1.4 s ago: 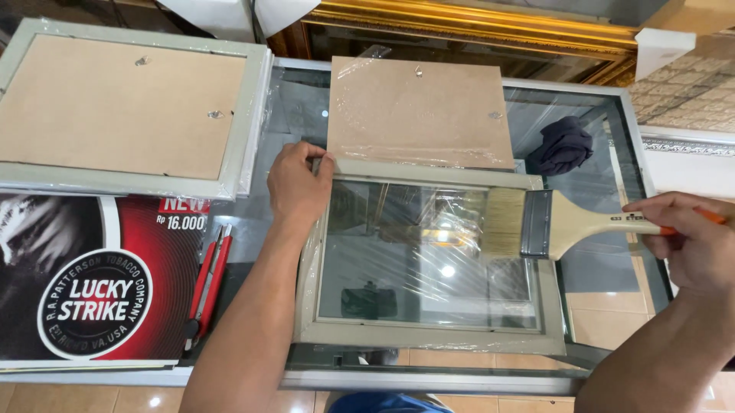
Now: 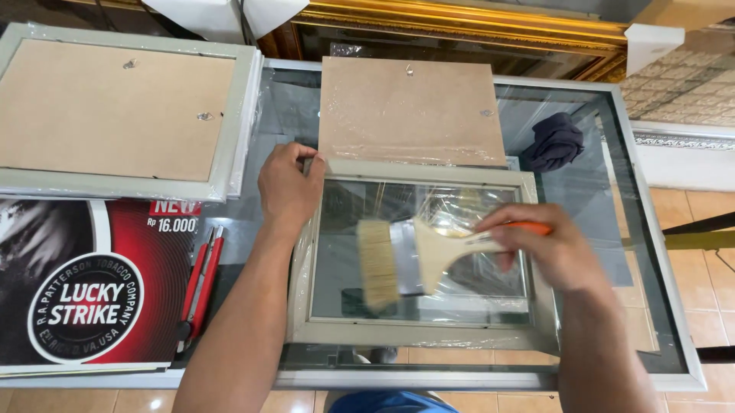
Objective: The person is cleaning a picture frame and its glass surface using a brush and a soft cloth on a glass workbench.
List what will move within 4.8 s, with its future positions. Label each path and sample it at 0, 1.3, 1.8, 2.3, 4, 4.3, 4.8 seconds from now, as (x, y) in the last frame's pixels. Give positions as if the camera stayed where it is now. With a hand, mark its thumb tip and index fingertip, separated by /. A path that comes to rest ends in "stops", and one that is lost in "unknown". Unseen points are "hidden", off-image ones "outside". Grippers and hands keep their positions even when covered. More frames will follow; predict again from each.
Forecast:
wide paintbrush with orange-tipped handle: (439, 251) (495, 223) (528, 221) (519, 218) (511, 239) (460, 254) (422, 239)
right hand: (505, 235)/(486, 232) (546, 210)/(536, 205) (583, 200)/(578, 197) (579, 207)/(568, 195) (576, 210)/(558, 207) (524, 228)/(509, 225) (494, 216)/(481, 215)

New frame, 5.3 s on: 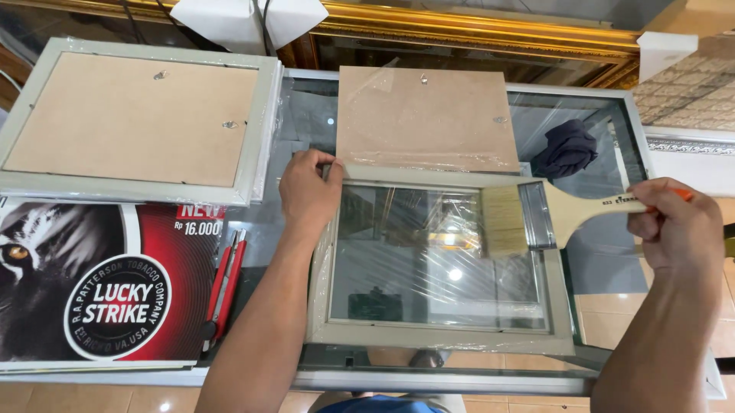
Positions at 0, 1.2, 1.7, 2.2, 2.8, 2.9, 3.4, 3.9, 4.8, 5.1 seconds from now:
wide paintbrush with orange-tipped handle: (574, 211) (478, 215) (437, 215) (357, 248) (405, 218) (427, 146) (475, 149) (489, 343) (525, 277) (551, 188)
left hand: (336, 166)/(331, 169) (357, 178)/(344, 169) (347, 170)/(345, 166) stops
right hand: (638, 188)/(630, 188) (525, 196)/(513, 190) (423, 243)/(427, 195) (363, 267)/(393, 266) (421, 241)/(434, 234) (426, 193)/(435, 180) (470, 186)/(469, 177) (498, 340)/(466, 321) (543, 278)/(526, 271) (556, 202)/(550, 177)

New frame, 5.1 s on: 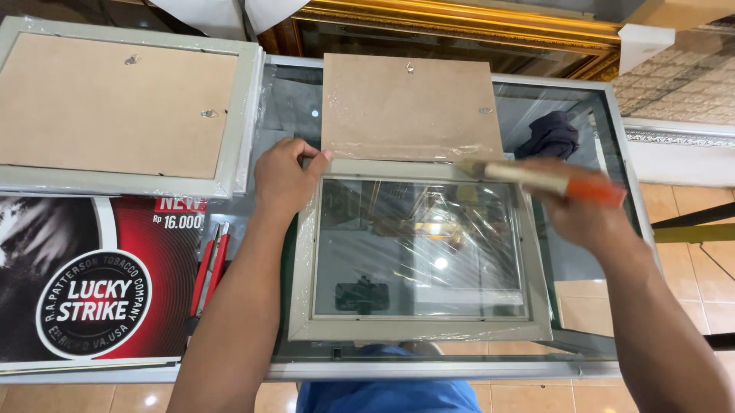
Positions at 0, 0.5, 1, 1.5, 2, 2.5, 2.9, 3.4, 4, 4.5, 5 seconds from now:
wide paintbrush with orange-tipped handle: (528, 178) (530, 253) (416, 216) (419, 244) (448, 170) (407, 178) (264, 225) (239, 311) (491, 206) (336, 211) (480, 237)
left hand: (325, 156)/(313, 163) (339, 156)/(323, 139) (387, 199)/(375, 178) (411, 241)/(413, 222) (452, 169)/(448, 155) (409, 180)/(415, 168) (271, 231)/(271, 221) (253, 329)/(247, 324) (493, 210)/(494, 196) (340, 211)/(344, 199) (480, 243)/(481, 230)
right hand: (533, 192)/(527, 167) (535, 280)/(520, 259) (468, 192)/(472, 162) (492, 173)/(485, 163) (564, 140)/(505, 141) (552, 139)/(504, 144) (545, 140)/(505, 146) (537, 140)/(507, 150) (562, 139)/(505, 141) (556, 140)/(503, 143) (564, 139)/(506, 140)

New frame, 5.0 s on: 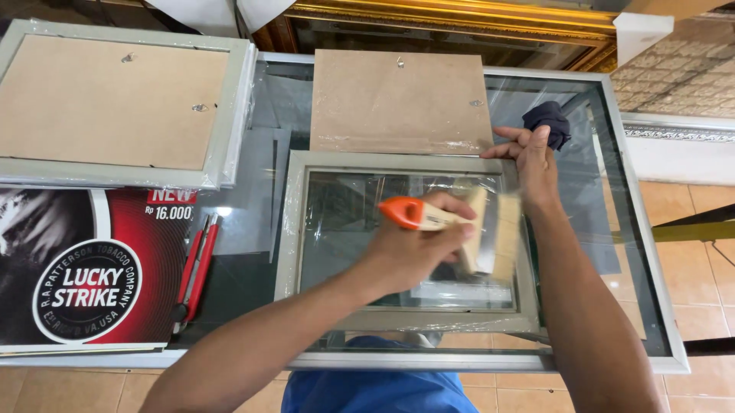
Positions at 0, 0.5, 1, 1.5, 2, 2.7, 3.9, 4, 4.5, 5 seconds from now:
wide paintbrush with orange-tipped handle: (462, 227) (326, 239) (415, 271) (251, 281) (337, 191) (412, 194) (497, 210) (501, 163) (467, 182) (434, 198)
left hand: (461, 232)/(464, 220) (332, 248)/(338, 240) (406, 284)/(406, 272) (264, 284)/(263, 257) (350, 187)/(343, 172) (420, 191)/(412, 174) (514, 209)/(503, 191) (515, 171)/(504, 159) (355, 149)/(347, 129) (299, 162)/(294, 156)
right hand: (552, 129)/(497, 133) (539, 128)/(495, 134) (531, 131)/(491, 138) (528, 133)/(493, 137) (521, 135)/(487, 137) (523, 136)/(489, 140) (560, 121)/(495, 118) (547, 130)/(499, 115) (477, 200)/(472, 174) (439, 226)/(425, 195)

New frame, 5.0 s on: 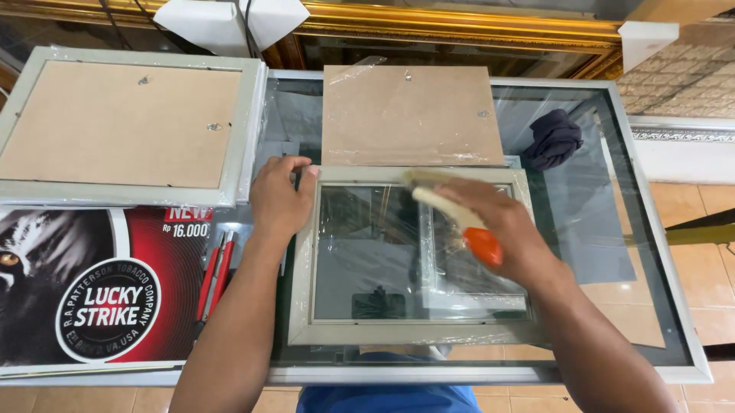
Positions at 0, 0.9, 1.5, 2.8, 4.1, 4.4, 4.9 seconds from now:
wide paintbrush with orange-tipped handle: (448, 209) (364, 225) (568, 212) (585, 217) stops
dark navy cloth: (552, 139) (552, 139) (552, 139) (372, 219) (493, 228) (370, 227) (478, 244)
right hand: (452, 236)/(438, 205) (379, 247)/(352, 228) (570, 223)/(568, 199) (378, 234)/(384, 203) (485, 243)/(492, 217) (378, 243)/(379, 211) (471, 259)/(489, 243)

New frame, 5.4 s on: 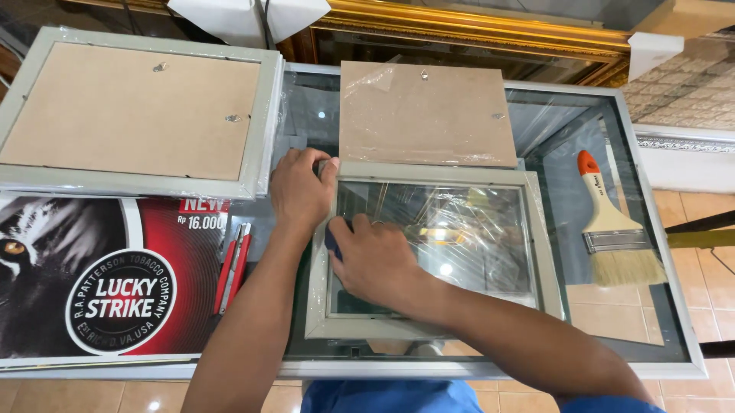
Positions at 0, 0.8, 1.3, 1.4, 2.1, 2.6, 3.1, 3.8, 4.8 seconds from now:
dark navy cloth: (336, 240) (342, 262) (520, 279) (471, 277) (390, 199) (462, 209) (352, 250) (396, 265) (418, 223)
right hand: (346, 253)/(353, 229) (355, 279)/(356, 260) (513, 294)/(509, 273) (468, 294)/(466, 272) (398, 210)/(397, 191) (456, 220)/(459, 201) (362, 262)/(356, 235) (403, 270)/(404, 248) (423, 233)/(427, 211)

